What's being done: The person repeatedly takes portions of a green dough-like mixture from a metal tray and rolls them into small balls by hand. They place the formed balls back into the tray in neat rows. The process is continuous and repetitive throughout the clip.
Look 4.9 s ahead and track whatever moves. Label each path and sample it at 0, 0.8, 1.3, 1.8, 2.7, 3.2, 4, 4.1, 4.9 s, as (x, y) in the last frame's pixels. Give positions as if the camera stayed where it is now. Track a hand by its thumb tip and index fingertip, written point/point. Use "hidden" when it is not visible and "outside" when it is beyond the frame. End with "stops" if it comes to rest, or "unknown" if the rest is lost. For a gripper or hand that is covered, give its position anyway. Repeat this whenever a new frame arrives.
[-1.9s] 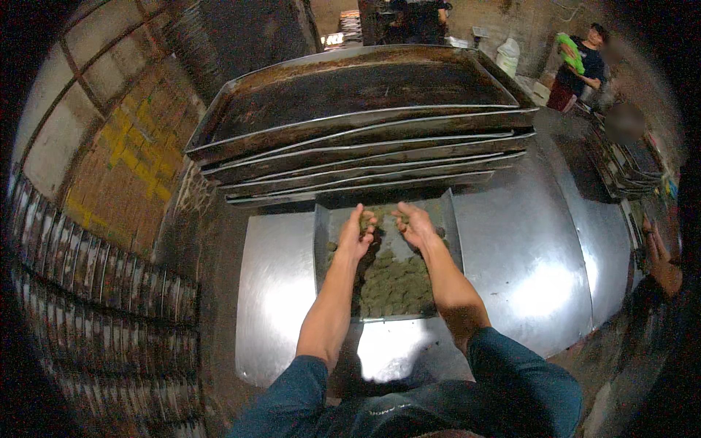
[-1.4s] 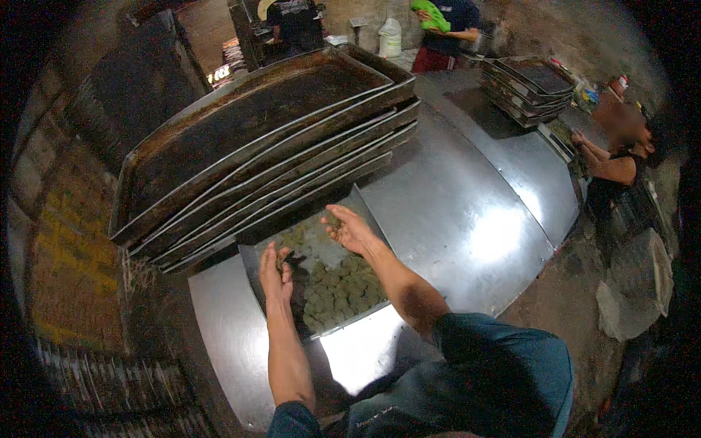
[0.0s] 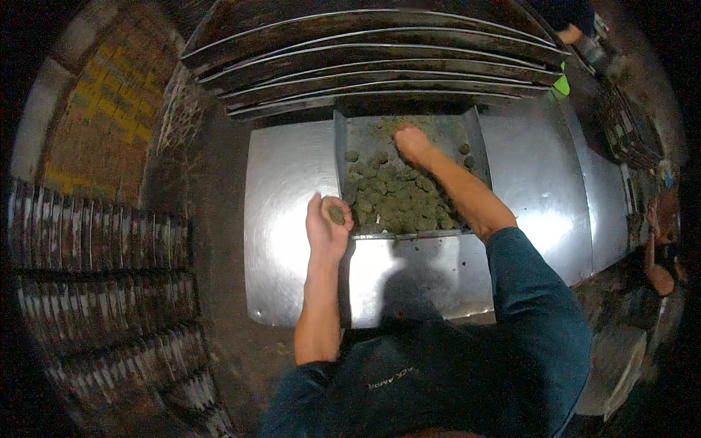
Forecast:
green dough ball: (336, 215) (346, 219) (305, 276) (272, 322) (332, 243) hidden hidden hidden hidden
green dough ball: (401, 130) (439, 144) (467, 156) (418, 123) (454, 155) hidden hidden hidden hidden
left hand: (321, 194)/(333, 205) (322, 204)/(338, 207) (257, 267)/(270, 284) (255, 313)/(266, 317) (315, 226)/(327, 235) (335, 202)/(340, 223) (353, 233)/(352, 221) (324, 262)/(326, 253) (306, 304)/(312, 299)
right hand: (403, 144)/(403, 141) (456, 114)/(451, 127) (472, 132)/(464, 138) (425, 131)/(424, 129) (466, 141)/(458, 148) (463, 163)/(453, 175) (387, 127)/(387, 115) (381, 128)/(378, 117) (432, 140)/(428, 137)

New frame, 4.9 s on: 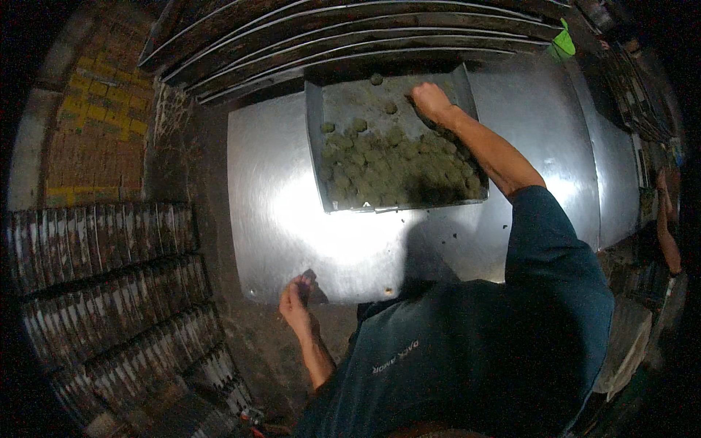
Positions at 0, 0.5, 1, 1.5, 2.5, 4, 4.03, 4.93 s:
green dough ball: (415, 96) (431, 92) (433, 100) (436, 107) (458, 110) hidden hidden hidden
left hand: (292, 283)/(299, 277) (297, 266)/(305, 258) (273, 281)/(280, 274) (263, 281)/(273, 274) (266, 285)/(276, 277) (362, 230)/(404, 183) (396, 243)/(431, 193) (585, 228)/(584, 224)
right hand: (421, 102)/(416, 99) (433, 72)/(428, 76) (425, 93)/(428, 95) (451, 88)/(444, 99) (459, 90)/(453, 100) (447, 189)/(446, 168) (482, 195)/(481, 180) (611, 269)/(609, 265)

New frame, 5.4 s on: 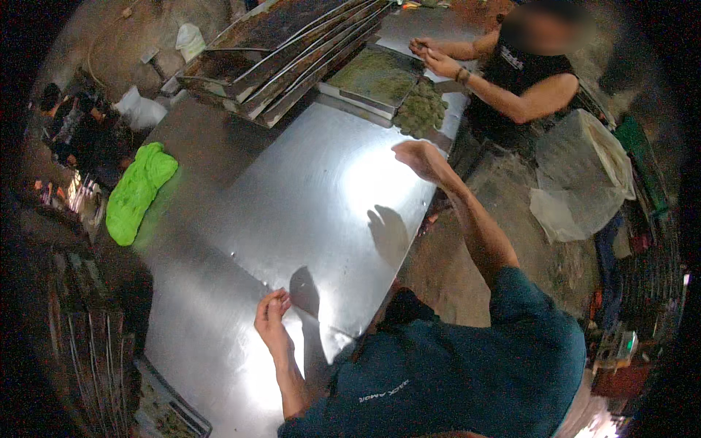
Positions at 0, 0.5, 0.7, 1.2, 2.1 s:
left hand: (274, 300)/(280, 292) (314, 276)/(318, 274) (307, 274)/(310, 272) (296, 271)/(300, 270) (311, 247)/(314, 249)
right hand: (398, 157)/(397, 153) (350, 96)/(341, 95) (352, 98)/(341, 99) (358, 103)/(348, 104) (392, 111)/(381, 105)

